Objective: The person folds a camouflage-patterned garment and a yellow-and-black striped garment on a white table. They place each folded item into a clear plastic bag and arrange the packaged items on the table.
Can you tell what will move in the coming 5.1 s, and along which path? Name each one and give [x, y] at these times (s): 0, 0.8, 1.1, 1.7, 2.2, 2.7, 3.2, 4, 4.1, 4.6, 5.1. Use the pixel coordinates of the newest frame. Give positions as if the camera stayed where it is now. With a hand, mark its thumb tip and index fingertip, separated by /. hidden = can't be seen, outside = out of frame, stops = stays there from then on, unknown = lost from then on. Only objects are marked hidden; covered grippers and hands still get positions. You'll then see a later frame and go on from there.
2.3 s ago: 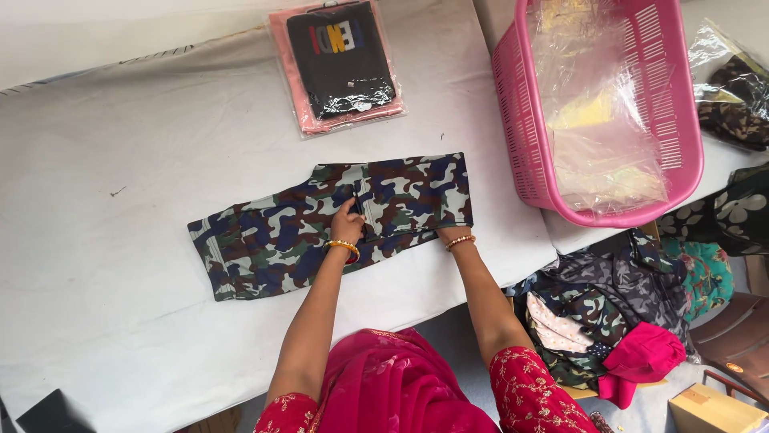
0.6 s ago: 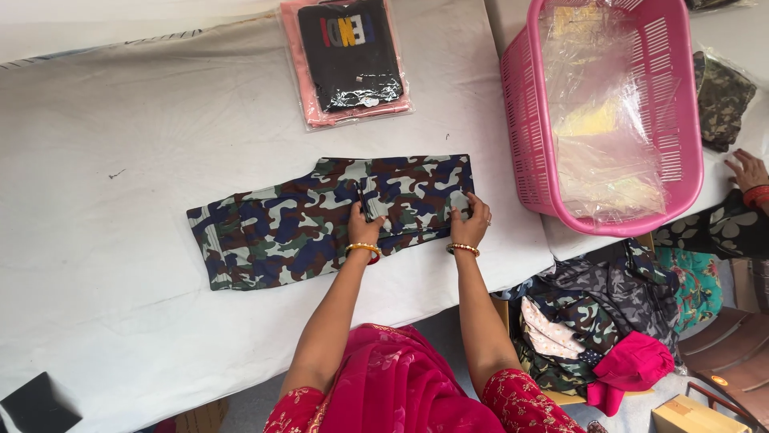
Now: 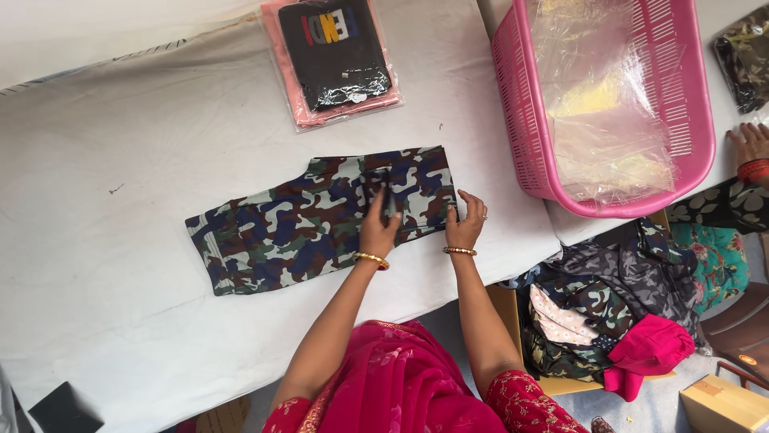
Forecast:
green, navy and brown camouflage pants: [324, 221] [317, 224] [317, 225] [280, 237] [275, 241] [261, 242] [266, 238] [276, 214] [278, 215] [279, 226] [285, 223]
left hand: [394, 215]/[378, 188] [392, 228]/[384, 208] [392, 225]/[385, 205] [278, 227]/[295, 218] [243, 243]/[243, 234] [206, 255]/[196, 249] [211, 234]/[181, 221] [245, 262]/[220, 250] [254, 266]/[236, 255] [277, 281]/[277, 280] [285, 277]/[284, 279]
right hand: [449, 207]/[458, 191] [420, 200]/[441, 172] [430, 199]/[458, 174] [310, 275]/[304, 238] [344, 243]/[340, 219] [328, 240]/[329, 218] [314, 244]/[322, 217] [310, 254]/[324, 238] [313, 251]/[321, 238] [434, 189]/[437, 180] [544, 160]/[564, 134]

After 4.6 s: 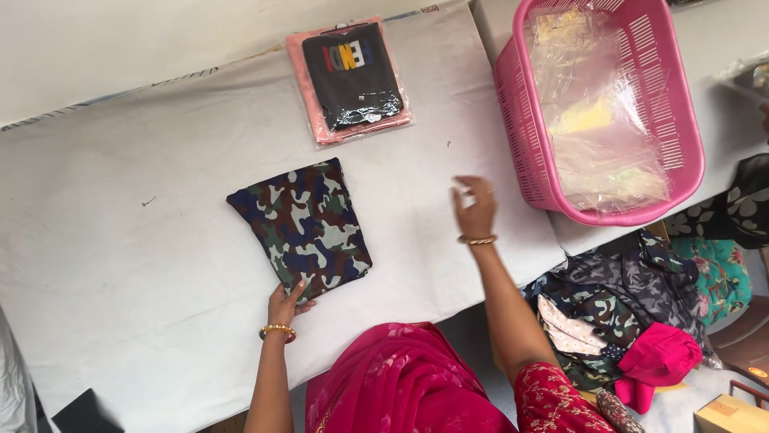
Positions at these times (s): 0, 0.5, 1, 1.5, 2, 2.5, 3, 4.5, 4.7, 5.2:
green, navy and brown camouflage pants: [305, 229] [311, 226] [312, 225] [309, 225] [306, 235] [301, 260] [307, 258] [366, 272] [380, 268] [378, 243]
clear plastic bag: hidden [607, 138] [613, 137] [606, 128] [433, 173] [301, 193] [310, 198] [288, 191] [246, 198] [242, 197]
left hand: [304, 281]/[302, 281] [311, 278]/[309, 280] [311, 276]/[307, 279] [309, 275]/[303, 277] [297, 276]/[287, 275] [285, 302]/[278, 298] [285, 294]/[280, 294] [253, 235]/[242, 235] [256, 233]/[233, 223] [273, 252]/[276, 227]
right hand: [455, 190]/[458, 180] [557, 164]/[574, 140] [567, 151]/[577, 140] [597, 152]/[597, 149] [375, 229]/[365, 210] [238, 202]/[233, 167] [346, 276]/[362, 249] [412, 310]/[396, 272] [431, 306]/[415, 266] [419, 286]/[411, 244]

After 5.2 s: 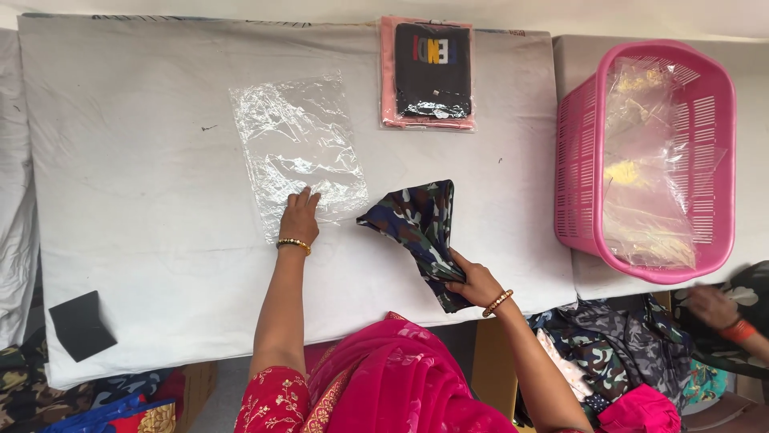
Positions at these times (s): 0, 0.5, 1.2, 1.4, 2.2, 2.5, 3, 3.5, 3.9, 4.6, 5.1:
green, navy and brown camouflage pants: [418, 236] [365, 249] [363, 226] [350, 234] [336, 210] [327, 207] [338, 200] [331, 202] [330, 206] [323, 201] [320, 197]
clear plastic bag: [298, 154] [297, 150] [282, 154] [282, 165] [304, 182] [313, 193] [330, 194] [323, 199] [323, 200] [319, 191] [315, 190]
left hand: [307, 216]/[318, 193] [296, 222]/[316, 188] [311, 211]/[319, 202] [311, 213]/[328, 187] [343, 256]/[374, 231] [352, 257]/[378, 230] [343, 271]/[326, 243] [351, 278]/[338, 261] [342, 295]/[338, 274] [365, 262]/[351, 238] [367, 260]/[351, 235]
right hand: [448, 287]/[449, 246] [407, 295]/[397, 255] [393, 279]/[391, 237] [386, 283]/[372, 244] [369, 266]/[365, 235] [362, 260]/[358, 229] [342, 275]/[341, 232] [352, 251]/[347, 226] [347, 267]/[330, 244] [322, 187]/[320, 155] [319, 190]/[314, 162]

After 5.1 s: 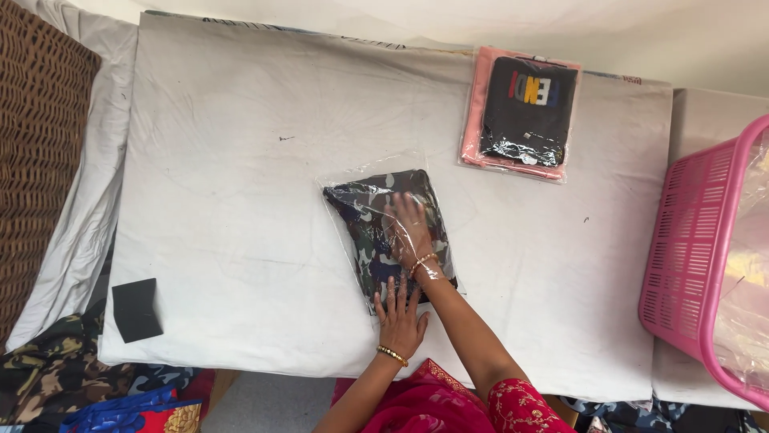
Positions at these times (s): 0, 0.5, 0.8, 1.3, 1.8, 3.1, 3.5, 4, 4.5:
green, navy and brown camouflage pants: [389, 235] [393, 233] [388, 233] [395, 228] [396, 231] [390, 216] [389, 218] [391, 217] [399, 224]
left hand: [426, 313]/[414, 282] [424, 316]/[422, 289] [424, 317]/[424, 290] [424, 314]/[423, 288] [427, 336]/[429, 315] [421, 341]/[426, 314] [421, 341]/[425, 314] [422, 344]/[420, 328] [373, 317]/[390, 304]
right hand: [390, 225]/[391, 197] [384, 203]/[419, 170] [382, 217]/[402, 177] [386, 204]/[414, 170] [391, 299]/[391, 259] [364, 203]/[379, 169] [347, 238]/[340, 208] [366, 300]/[355, 274] [458, 314]/[448, 303]

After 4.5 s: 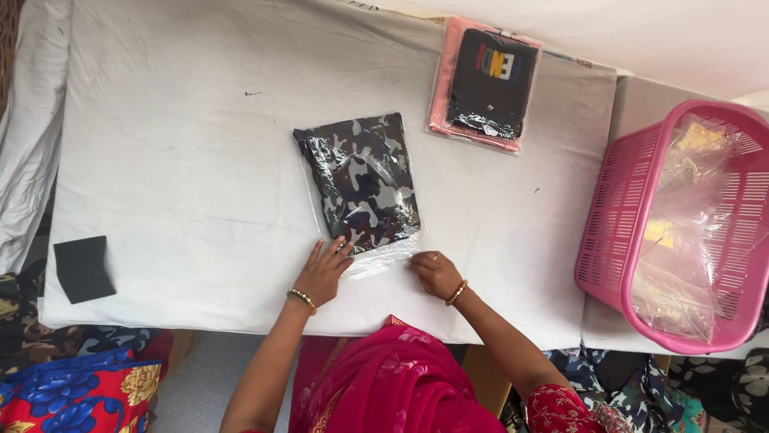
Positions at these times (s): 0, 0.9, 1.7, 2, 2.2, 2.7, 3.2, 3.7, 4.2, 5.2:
green, navy and brown camouflage pants: [363, 183] [362, 185] [363, 176] [370, 173] [368, 172] [384, 175] [379, 147] [392, 87] [389, 72] [395, 66]
clear plastic bag: [362, 192] [360, 188] [362, 177] [369, 174] [367, 173] [383, 175] [377, 147] [391, 87] [389, 72] [393, 61]
left hand: [336, 273]/[353, 260] [327, 251]/[324, 253] [351, 249]/[368, 238] [356, 240]/[366, 233] [350, 233]/[369, 222] [339, 109]/[337, 55] [351, 91]/[342, 43] [363, 22]/outside outside [380, 134]/[376, 95]
right hand: [417, 270]/[408, 260] [422, 228]/[423, 231] [425, 224]/[430, 222] [409, 241]/[404, 228] [416, 230]/[410, 220] [429, 110]/[441, 83] [412, 100]/[424, 69] [424, 38]/[441, 30] [424, 16]/[439, 12] [387, 143]/[394, 107]

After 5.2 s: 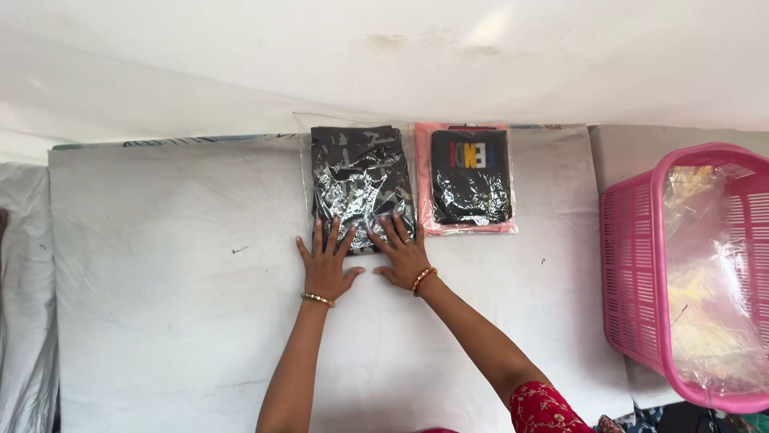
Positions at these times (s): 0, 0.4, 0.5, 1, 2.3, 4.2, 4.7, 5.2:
green, navy and brown camouflage pants: [362, 189] [365, 177] [364, 180] [361, 170] [346, 199] stops
clear plastic bag: [358, 185] [362, 176] [361, 178] [358, 168] [344, 198] stops
left hand: [363, 261]/[349, 223] [353, 242]/[352, 212] [355, 246]/[352, 214] [332, 235]/[329, 202] outside unknown
right hand: [371, 265]/[370, 228] [385, 237]/[373, 211] [383, 243]/[374, 216] [399, 227]/[379, 205] [396, 292]/[399, 265] outside outside [421, 373]/[431, 351]

